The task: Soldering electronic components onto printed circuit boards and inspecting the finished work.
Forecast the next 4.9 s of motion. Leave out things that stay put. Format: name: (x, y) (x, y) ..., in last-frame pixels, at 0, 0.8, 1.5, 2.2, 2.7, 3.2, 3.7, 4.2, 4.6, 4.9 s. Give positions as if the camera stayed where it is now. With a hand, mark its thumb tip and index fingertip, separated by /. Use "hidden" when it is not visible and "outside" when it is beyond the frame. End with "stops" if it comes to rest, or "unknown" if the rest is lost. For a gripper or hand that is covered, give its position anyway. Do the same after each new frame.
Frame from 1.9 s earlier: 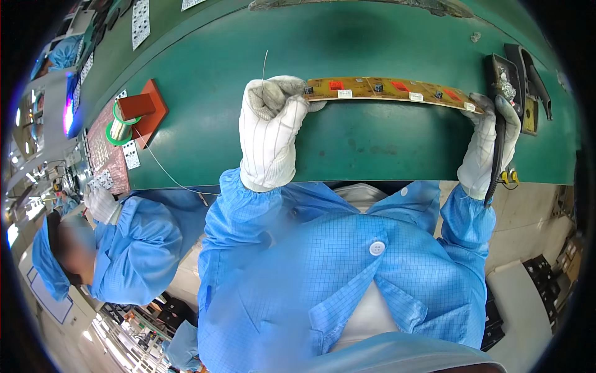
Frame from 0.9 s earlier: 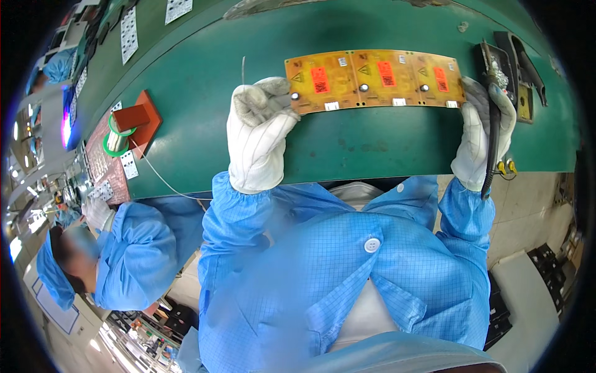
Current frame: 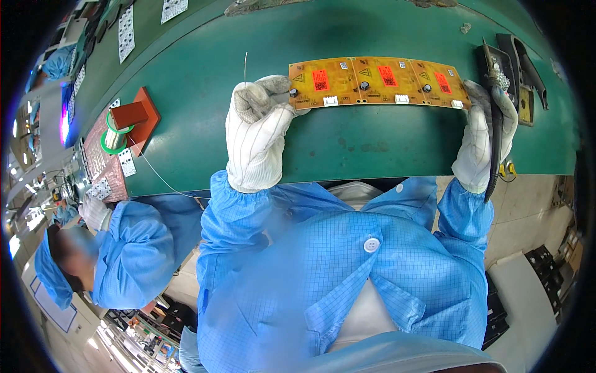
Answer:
white and yellow circuit board panel: (382, 80) (412, 139) (108, 67) hidden hidden hidden hidden hidden hidden hidden
white and yellow circuit board panel: hidden hidden hidden hidden hidden hidden hidden hidden (458, 82) (391, 70)
soldering iron: (496, 114) (499, 132) (485, 124) (495, 141) hidden hidden hidden hidden (501, 176) (496, 150)
solder wire: (245, 75) (305, 81) (96, 90) hidden hidden hidden hidden hidden outside (316, 59)
left hand: (286, 109)/(263, 101) (325, 112)/(317, 105) (128, 88)/(128, 79) outside outside (251, 5)/outside (240, 26)/(252, 18) outside outside (340, 90)/(307, 74)
right hand: (476, 108)/(493, 90) (484, 113)/(491, 99) (477, 107)/(482, 101) (489, 117)/(500, 113) unknown

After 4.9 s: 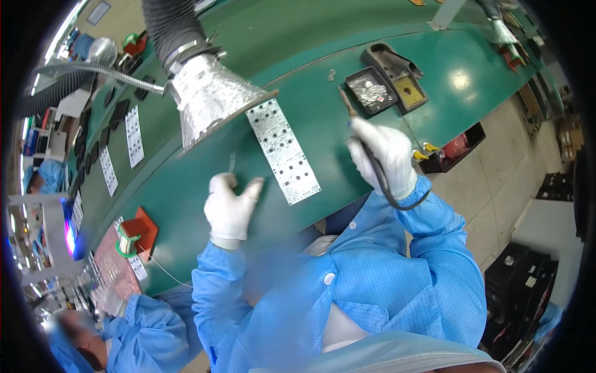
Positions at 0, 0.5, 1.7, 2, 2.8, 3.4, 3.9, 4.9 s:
white and yellow circuit board panel: (282, 149) (285, 151) (282, 165) (279, 166) (282, 166) (281, 167) (279, 168) (291, 162)
soldering iron: (369, 152) (373, 130) (375, 114) (372, 119) (366, 168) (363, 166) (362, 162) (366, 155)
solder wire: (232, 168) hidden (256, 170) (261, 184) (268, 188) (269, 187) (268, 187) (252, 189)
left hand: (254, 181)/(231, 179) (276, 191)/(261, 178) (252, 182)/(248, 175) (257, 188)/(254, 181) (261, 191)/(260, 187) (260, 191)/(259, 186) (260, 192)/(258, 189) (243, 192)/(241, 188)
right hand: (357, 143)/(357, 126) (359, 125)/(362, 112) (371, 118)/(370, 106) (360, 120)/(365, 109) (364, 177)/(365, 164) (360, 175)/(359, 162) (362, 170)/(365, 159) (367, 163)/(370, 153)

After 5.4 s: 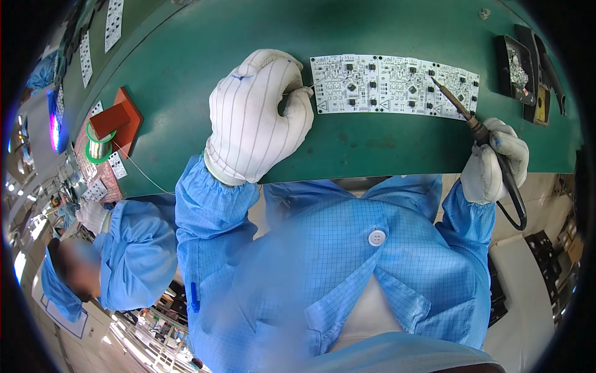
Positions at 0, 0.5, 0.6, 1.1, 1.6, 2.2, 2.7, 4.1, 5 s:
white and yellow circuit board panel: (401, 85) (401, 85) (401, 85) (400, 86) (402, 82) (405, 74) (404, 72) (411, 62) (403, 60)
soldering iron: (488, 140) (488, 138) (488, 139) (494, 135) (494, 128) (523, 121) stops
solder wire: (310, 88) (312, 93) (312, 94) (316, 78) (302, 55) (263, 30) (260, 29) (237, 17) (236, 24)
left hand: (291, 92)/(293, 83) (292, 98)/(294, 87) (291, 97)/(295, 87) (305, 82)/(302, 75) (310, 80)/(300, 82) (283, 60)/(282, 69) (286, 60)/(274, 67) (277, 65)/(256, 50) (275, 71)/(256, 56)
right hand: (483, 148)/(495, 143) (482, 145)/(494, 142) (481, 145)/(493, 142) (494, 139)/(506, 131) (483, 100)/(492, 91) (505, 105)/(520, 98) (505, 103)/(519, 94) (502, 108)/(521, 94) (501, 107)/(519, 93)

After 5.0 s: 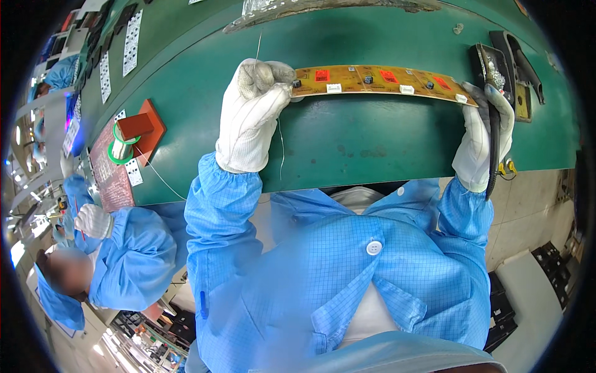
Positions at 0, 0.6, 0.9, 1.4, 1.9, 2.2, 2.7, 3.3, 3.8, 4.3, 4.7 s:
white and yellow circuit board panel: (384, 80) (390, 81) (390, 80) (379, 75) (377, 71) (376, 74) (377, 76) (378, 103) (210, 117) outside hidden
soldering iron: (493, 112) (499, 117) (500, 119) (492, 109) (490, 104) (490, 108) (490, 107) (482, 119) (474, 121) (470, 115) (514, 138)
solder wire: (258, 53) (260, 55) (261, 56) (253, 53) (250, 54) (251, 54) (254, 54) (274, 59) (111, 124) (261, 80) hidden
left hand: (285, 90)/(271, 79) (294, 100)/(273, 83) (296, 98)/(283, 81) (284, 92)/(275, 78) (282, 88)/(272, 73) (277, 88)/(267, 74) (274, 78)/(266, 75) (288, 76)/(287, 81) (137, 137)/(136, 129) outside outside
right hand: (473, 106)/(487, 90) (484, 110)/(495, 97) (483, 109)/(496, 97) (470, 100)/(486, 87) (465, 99)/(485, 85) (463, 103)/(487, 88) (465, 102)/(488, 87) (461, 110)/(472, 90) (455, 106)/(461, 87) (455, 103)/(458, 86) (501, 92)/(506, 80)

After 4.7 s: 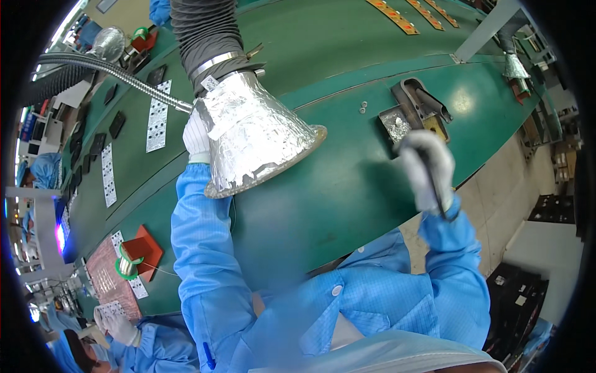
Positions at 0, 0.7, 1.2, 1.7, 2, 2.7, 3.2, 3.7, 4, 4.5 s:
white and yellow circuit board panel: (393, 15) (390, 16) (392, 18) (402, 19) (416, 87) (294, 198) (297, 211) (297, 210) (301, 209) (304, 206)
soldering iron: (428, 173) (413, 36) (415, 37) (438, 29) (486, 105) (405, 179) (409, 169) (411, 168) stops
solder wire: hidden hidden hidden hidden hidden (236, 201) (277, 232) (292, 218) (302, 209) (316, 215)
left hand: (205, 116)/(201, 109) (199, 138)/(192, 138) (200, 130)/(190, 131) (206, 115)/(193, 118) (205, 106)/(190, 110) (260, 211)/(241, 216) (274, 234)/(268, 222) (299, 222)/(281, 222) (299, 214)/(294, 204) (308, 217)/(306, 212)
right hand: (407, 145)/(407, 133) (407, 32)/(408, 26) (406, 31)/(410, 21) (429, 22)/(430, 14) (473, 103)/(474, 92) (395, 181)/(403, 165) (399, 167)/(404, 153) (404, 165)/(407, 154) (409, 165)/(411, 154) (410, 164)/(411, 153)

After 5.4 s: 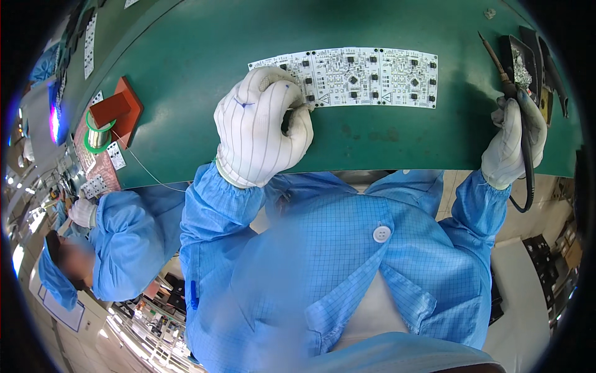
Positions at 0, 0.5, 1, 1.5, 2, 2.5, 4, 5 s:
white and yellow circuit board panel: (348, 76) (347, 77) (353, 77) (398, 84) (396, 83) (396, 83) (404, 59) (394, 60)
soldering iron: (518, 112) (519, 111) (520, 111) (520, 111) (520, 107) hidden (514, 113) (505, 103)
solder wire: (310, 105) (303, 97) (277, 81) (309, 94) (299, 84) (303, 74) (235, 34) (237, 30)
left hand: (294, 110)/(295, 100) (289, 103)/(289, 91) (264, 87)/(264, 81) (291, 96)/(291, 92) (280, 90)/(279, 87) (291, 83)/(285, 79) (274, 60)/(264, 50) (272, 55)/(263, 48)

